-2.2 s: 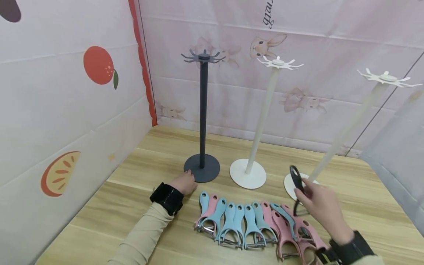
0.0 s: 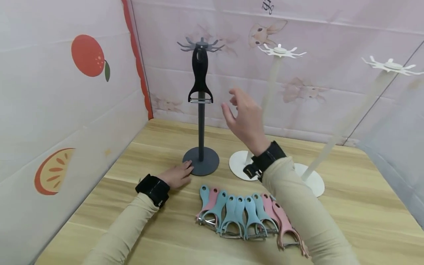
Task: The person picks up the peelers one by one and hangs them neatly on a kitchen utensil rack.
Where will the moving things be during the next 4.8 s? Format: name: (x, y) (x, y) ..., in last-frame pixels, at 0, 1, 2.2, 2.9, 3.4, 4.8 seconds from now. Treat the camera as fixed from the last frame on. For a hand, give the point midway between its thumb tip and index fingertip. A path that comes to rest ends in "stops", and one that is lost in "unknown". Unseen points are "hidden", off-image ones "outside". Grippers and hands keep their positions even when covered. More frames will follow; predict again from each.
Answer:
pink peeler: hidden (322, 236) (322, 214) (272, 149) (244, 106) (211, 71)
right hand: (223, 99) (308, 213) (315, 209) (269, 141) (241, 99) (206, 67)

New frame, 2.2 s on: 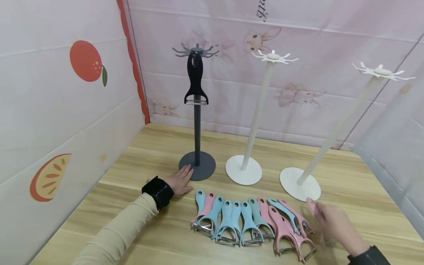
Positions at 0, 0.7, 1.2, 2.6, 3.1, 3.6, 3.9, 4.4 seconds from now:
pink peeler: (318, 219) (268, 153) (239, 111) (206, 75) stops
right hand: (311, 213) (264, 145) (235, 103) (201, 72) (222, 102) (237, 137) (253, 173) (287, 213)

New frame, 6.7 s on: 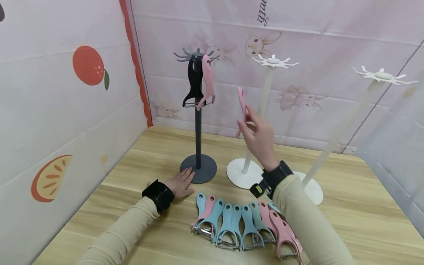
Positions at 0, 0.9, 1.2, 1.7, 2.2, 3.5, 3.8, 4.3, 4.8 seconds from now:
pink peeler: (242, 109) (216, 76) (216, 78) stops
light blue peeler: (276, 211) (276, 211) (276, 211) (276, 211) (276, 211) (287, 215) (287, 212) (269, 181) (241, 111)
right hand: (239, 114) (215, 78) (213, 80) (226, 100) (246, 128) (285, 218) (284, 215) (266, 180) (239, 113)

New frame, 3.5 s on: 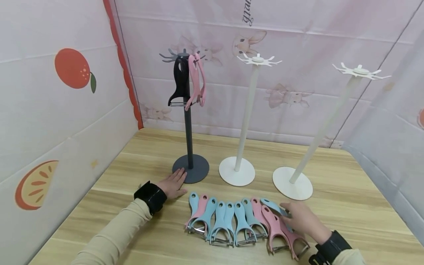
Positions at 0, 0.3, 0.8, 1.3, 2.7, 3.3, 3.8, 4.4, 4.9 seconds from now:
light blue peeler: (278, 209) (277, 206) (259, 177) (229, 109) (201, 76) stops
pink peeler: (292, 237) (292, 237) (292, 237) (292, 237) (292, 237) (292, 237) (292, 237) (276, 222) (275, 222)
right hand: (276, 213) (275, 210) (257, 176) (227, 112) (203, 80) (231, 140) (264, 210) (272, 222) (277, 224)

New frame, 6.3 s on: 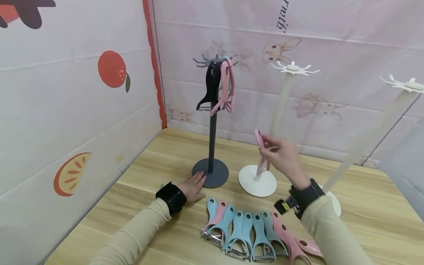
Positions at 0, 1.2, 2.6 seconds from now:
pink peeler: (262, 151) (230, 77) (218, 68)
right hand: (257, 142) (227, 71) (219, 71)

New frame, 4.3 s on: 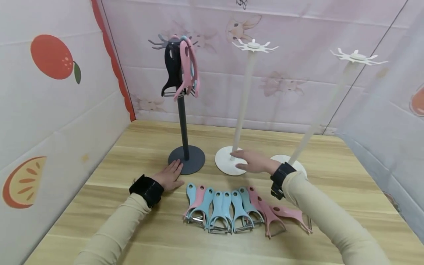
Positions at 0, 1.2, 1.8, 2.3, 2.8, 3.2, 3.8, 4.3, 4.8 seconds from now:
light blue peeler: (203, 207) (203, 207) (208, 205) (209, 209) (211, 199) (220, 156) (244, 101) (252, 71) (250, 71)
left hand: (180, 172) (197, 199) (201, 206) (207, 207) (206, 199) (215, 162) (240, 109) (248, 81) (245, 81)
right hand: (229, 158) (233, 169) stops

